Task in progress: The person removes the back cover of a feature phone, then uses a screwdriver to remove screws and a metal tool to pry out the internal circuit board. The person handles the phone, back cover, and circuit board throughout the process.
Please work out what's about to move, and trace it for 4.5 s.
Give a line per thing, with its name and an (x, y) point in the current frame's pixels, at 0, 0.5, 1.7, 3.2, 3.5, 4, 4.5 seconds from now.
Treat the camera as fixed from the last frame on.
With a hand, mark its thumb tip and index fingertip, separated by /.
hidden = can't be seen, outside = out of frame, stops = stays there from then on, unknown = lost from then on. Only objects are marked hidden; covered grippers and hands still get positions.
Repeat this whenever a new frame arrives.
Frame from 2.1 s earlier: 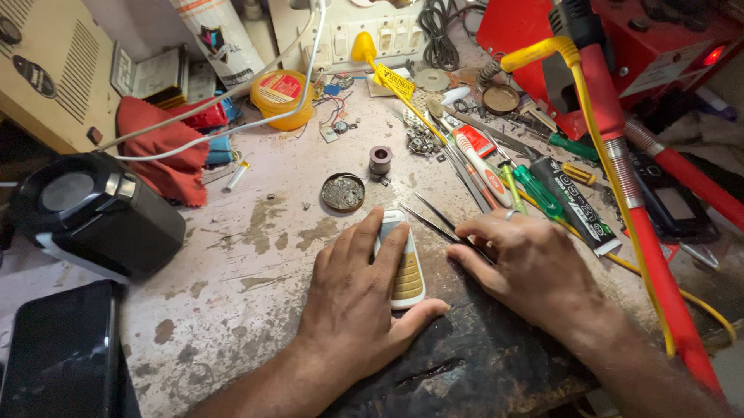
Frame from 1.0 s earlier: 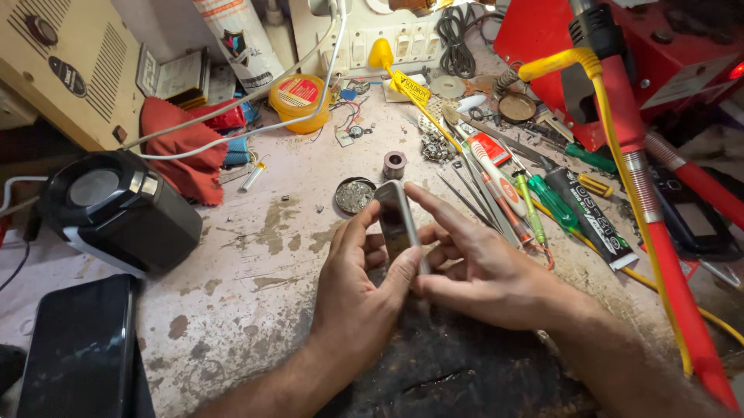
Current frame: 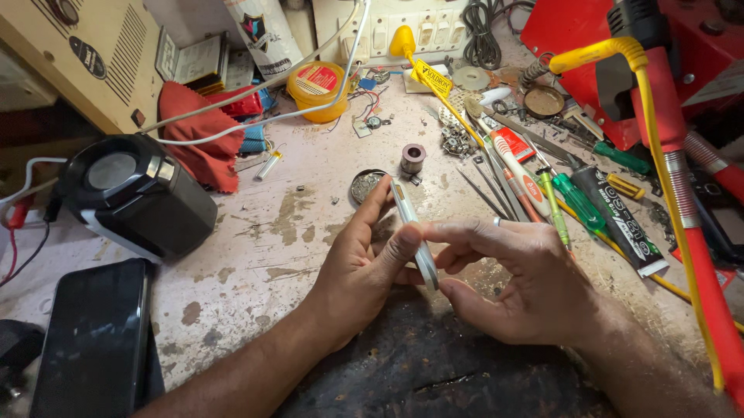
white feature phone with gold keypad and blue circuit board: (415, 235) (413, 233) (397, 233) (400, 265) (401, 268) (402, 259) (400, 256)
white phone back cover: (421, 235) (419, 234) (459, 228) (466, 201) stops
gray inner phone housing: hidden hidden (398, 221) (410, 261) (409, 266) (410, 258) (408, 255)
green precision screwdriver: (556, 214) (556, 214) (556, 214) (487, 168) (457, 180) (435, 162) (429, 156)
left hand: (411, 229)/(388, 180) (449, 289)/(380, 177) (390, 250)/(382, 172) (427, 290)/(403, 238) (428, 292)/(409, 238) (426, 288)/(408, 238) (422, 288)/(409, 230)
right hand: (447, 282)/(426, 227) (442, 296)/(445, 247) (473, 232)/(474, 224) (473, 184)/(462, 164) (451, 185)/(486, 126) (446, 197)/(475, 150) (439, 199)/(481, 151)

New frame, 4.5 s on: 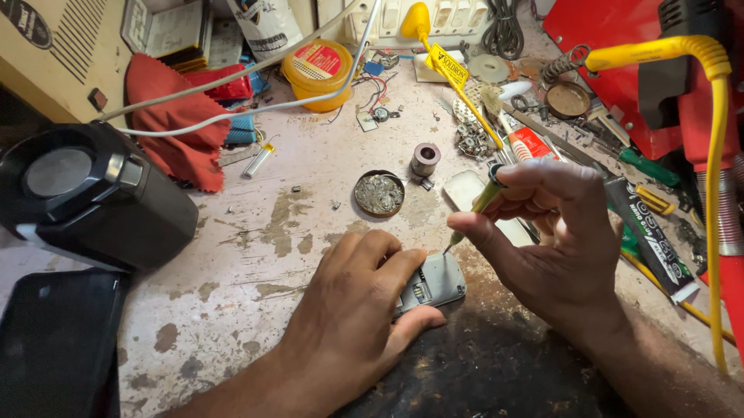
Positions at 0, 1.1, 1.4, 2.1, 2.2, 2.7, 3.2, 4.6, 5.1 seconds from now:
white feature phone with gold keypad and blue circuit board: (412, 287) (411, 288) (413, 288) (408, 302) (408, 304) (403, 305) (405, 304) (405, 301) (406, 292)
gray inner phone housing: (421, 286) (421, 287) (422, 287) (417, 300) (417, 302) (413, 303) (415, 303) (415, 297) (415, 289)
green precision screwdriver: (477, 207) (482, 220) (470, 221) (464, 239) (459, 239) (462, 277) (481, 264) (496, 310) (507, 312)
left hand: (436, 326)/(422, 257) (442, 329)/(408, 256) (438, 331)/(413, 246) (425, 333)/(434, 264) (435, 336)/(441, 264) (425, 339)/(433, 268) (426, 338)/(437, 265) (439, 337)/(433, 262) (435, 323)/(444, 270)
right hand: (461, 225)/(517, 174) (461, 235)/(508, 177) (470, 235)/(507, 187) (460, 253)/(499, 192) (460, 265)/(499, 196) (456, 277)/(496, 206) (469, 261)/(515, 204) (480, 295)/(511, 229) (484, 290)/(519, 231)

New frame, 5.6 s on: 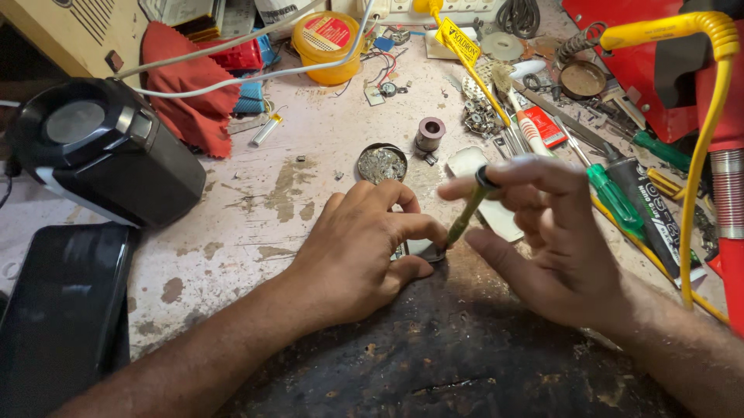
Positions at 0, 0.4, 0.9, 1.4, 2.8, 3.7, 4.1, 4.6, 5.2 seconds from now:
white feature phone with gold keypad and blue circuit board: (402, 248) (402, 250) (416, 265) (420, 262) (424, 262) (422, 264) (425, 266) (421, 240) (415, 237)
gray inner phone housing: (412, 247) (411, 248) (426, 264) (430, 261) (433, 261) (431, 263) (436, 265) hidden hidden
green precision screwdriver: (467, 211) (469, 212) (485, 190) (475, 197) (464, 208) (480, 185) (517, 160) (531, 154) (517, 166)
left hand: (429, 279)/(446, 242) (432, 272)/(452, 222) (456, 310)/(438, 156) (443, 304)/(425, 163) (447, 298)/(421, 227) (441, 296)/(416, 227) (435, 309)/(425, 244) (426, 228)/(414, 233) (414, 206)/(409, 215)
right hand: (465, 248)/(503, 184) (461, 242)/(499, 175) (479, 217)/(528, 154) (465, 230)/(518, 169) (455, 239)/(500, 179) (475, 205)/(518, 143) (506, 180)/(564, 109) (523, 172)/(580, 95) (505, 186)/(549, 107)

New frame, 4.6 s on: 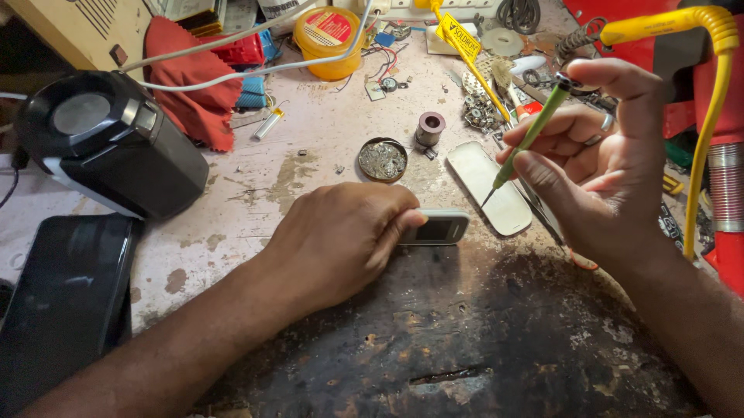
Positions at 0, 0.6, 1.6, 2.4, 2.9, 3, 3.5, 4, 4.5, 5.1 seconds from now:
white feature phone with gold keypad and blue circuit board: (416, 228) (410, 225) (404, 233) (381, 142) (399, 197) (406, 204) (439, 224) (451, 217) (442, 213) (444, 216)
gray inner phone housing: hidden hidden hidden hidden (400, 195) (407, 203) (445, 222) hidden hidden hidden
green precision screwdriver: (527, 140) (512, 152) (516, 155) (436, 218) (497, 190) (499, 188) (534, 183) (535, 168) (515, 153) (517, 153)
left hand: (421, 215)/(409, 220) (410, 194)/(404, 203) (416, 207)/(410, 214) (398, 153)/(391, 153) (385, 170)/(423, 141) (396, 181)/(431, 144) (452, 245)/(450, 149) (489, 258)/(466, 149) (479, 238)/(446, 146) (485, 248)/(456, 147)
right hand: (518, 159)/(575, 79) (501, 173)/(544, 92) (502, 177)/(546, 100) (434, 234)/(424, 217) (488, 198)/(493, 187) (485, 192)/(488, 178) (477, 178)/(475, 162) (490, 176)/(487, 160) (484, 168)/(473, 155) (483, 175)/(475, 162)

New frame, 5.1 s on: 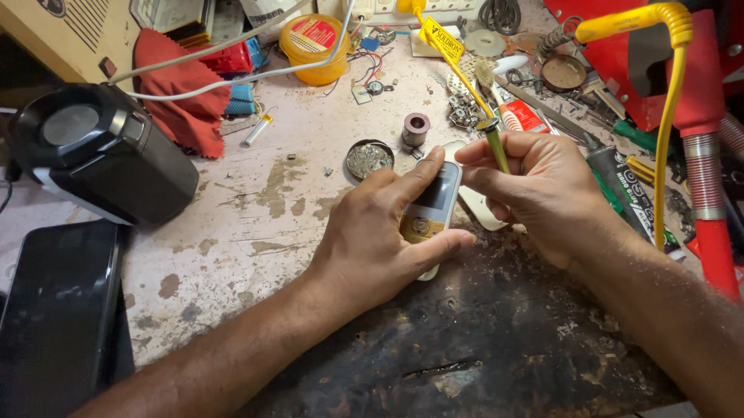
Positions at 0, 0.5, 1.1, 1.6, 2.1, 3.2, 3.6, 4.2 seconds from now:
white feature phone with gold keypad and blue circuit board: (429, 216) (428, 218) (409, 186) (342, 173) (349, 179) (382, 185) (389, 190) (428, 203)
gray inner phone housing: hidden hidden hidden (346, 173) (351, 179) (386, 185) (394, 190) (452, 195)
green precision screwdriver: (498, 151) (497, 149) (502, 177) (415, 245) (464, 179) (485, 156) (481, 154) (472, 148)
left hand: (469, 245)/(437, 148) (464, 250)/(444, 153) (422, 196)/(413, 130) (337, 154)/(337, 119) (337, 158)/(348, 125) (393, 186)/(353, 106) (384, 181)/(371, 112) (432, 239)/(427, 147)
right hand: (466, 174)/(458, 162) (471, 177)/(464, 164) (491, 191)/(488, 182) (407, 257)/(393, 241) (453, 192)/(460, 186) (495, 173)/(497, 159) (475, 162)/(476, 151) (471, 207)/(466, 168)

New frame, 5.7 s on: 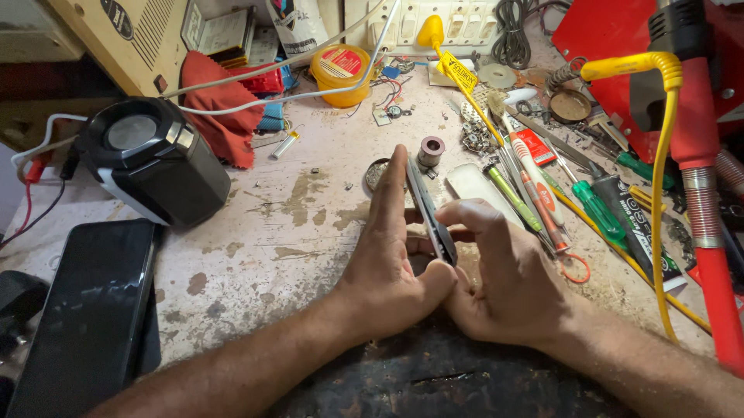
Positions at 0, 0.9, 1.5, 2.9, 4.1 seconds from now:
white feature phone with gold keypad and blue circuit board: (424, 212) (425, 214) (401, 216) (446, 239) (422, 207)
gray inner phone housing: (434, 214) (458, 204) (511, 165) (471, 186) (471, 186)
left hand: (442, 265)/(390, 150) (436, 266)/(398, 152) (401, 227)/(385, 151) (431, 252)/(451, 171) (423, 219)/(388, 143)
right hand: (451, 267)/(453, 211) (477, 245)/(477, 196) (533, 167)/(527, 149) (491, 209)/(468, 190) (457, 251)/(432, 202)

